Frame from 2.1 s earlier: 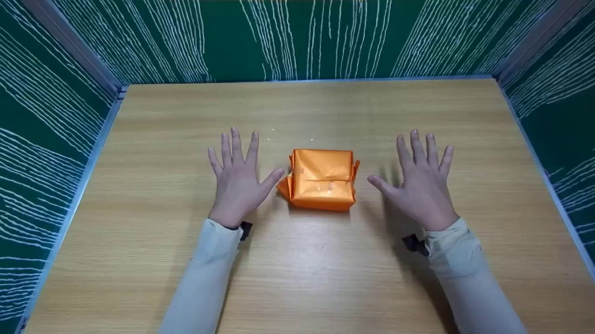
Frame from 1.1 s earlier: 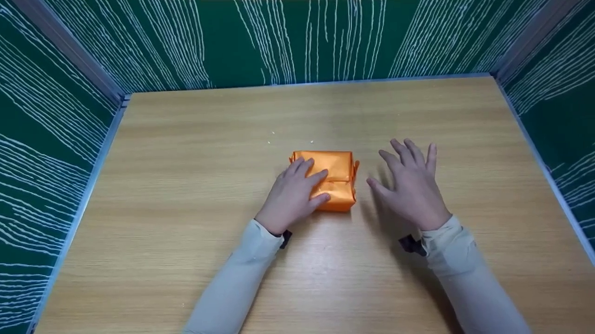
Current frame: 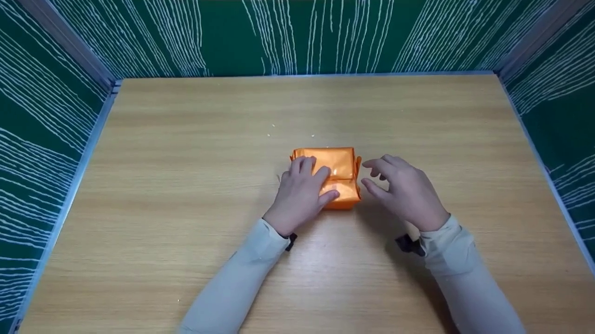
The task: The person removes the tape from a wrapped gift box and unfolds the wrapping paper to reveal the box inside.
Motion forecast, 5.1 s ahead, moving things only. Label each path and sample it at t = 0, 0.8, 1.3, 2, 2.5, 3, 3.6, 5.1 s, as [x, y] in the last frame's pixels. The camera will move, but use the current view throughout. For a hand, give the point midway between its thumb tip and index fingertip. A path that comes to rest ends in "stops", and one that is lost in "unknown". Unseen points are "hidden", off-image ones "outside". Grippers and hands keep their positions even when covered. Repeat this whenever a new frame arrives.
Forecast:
clear tape piece: hidden hidden hidden hidden hidden hidden [351, 176] [366, 176]
right hand: [376, 174] [356, 182] [358, 179] [358, 180] [358, 179] [360, 178] [362, 176] [383, 178]

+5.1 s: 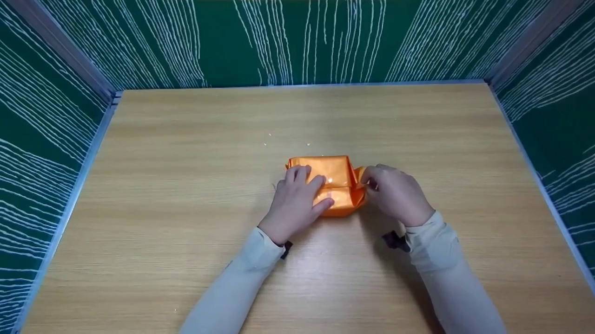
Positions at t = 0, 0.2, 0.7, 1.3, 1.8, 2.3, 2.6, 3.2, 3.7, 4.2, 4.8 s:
left hand: [341, 189] [341, 189] [340, 189] [340, 190] [338, 186] [319, 178] [313, 181] [311, 180] [311, 180] [306, 179] [306, 178]
right hand: [377, 185] [374, 179] [343, 197] stops

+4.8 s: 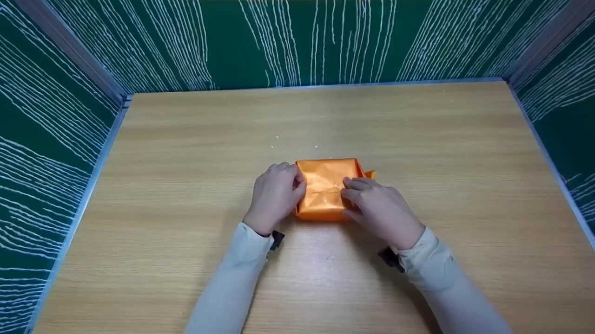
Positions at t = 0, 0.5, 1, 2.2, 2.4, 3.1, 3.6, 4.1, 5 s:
clear tape piece: hidden hidden hidden [298, 172] [297, 173] [293, 172] [281, 173] [274, 179] [269, 188]
left hand: [313, 182] [313, 181] [315, 183] [311, 170] [310, 171] [307, 171] [293, 172] [284, 177] [319, 174]

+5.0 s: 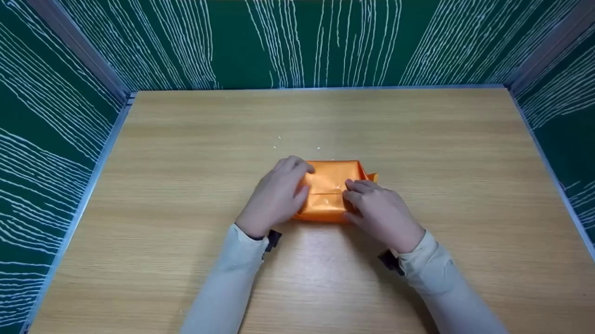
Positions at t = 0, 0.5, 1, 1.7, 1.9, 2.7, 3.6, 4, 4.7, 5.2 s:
left hand: [322, 177] [341, 190] stops

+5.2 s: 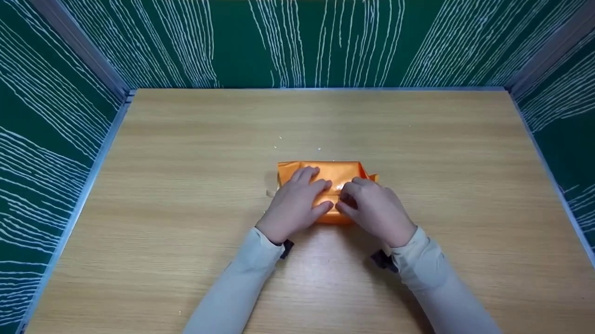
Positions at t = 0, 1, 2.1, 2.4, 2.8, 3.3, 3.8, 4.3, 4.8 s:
right hand: [352, 203] [353, 200] [351, 202] [352, 200] [353, 197] [352, 201] [350, 197] [352, 193] [352, 190]

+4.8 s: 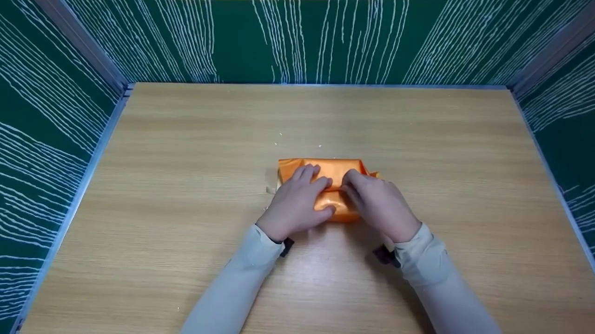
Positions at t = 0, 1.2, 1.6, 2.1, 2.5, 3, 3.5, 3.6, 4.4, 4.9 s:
orange wrapping paper: [331, 189] [331, 190] [332, 190] [331, 190] [332, 188] [329, 184] [330, 170] stops
clear tape piece: [342, 186] [353, 200] hidden hidden hidden hidden hidden hidden hidden hidden
left hand: [345, 193] [345, 193] [345, 192] [341, 185] [334, 190] [320, 169] [320, 144] [315, 150] [308, 169] [308, 167]
right hand: [354, 187] [364, 205] [362, 207] [364, 209] [363, 207] [362, 208] [364, 207] [364, 207] [375, 162] [386, 178]

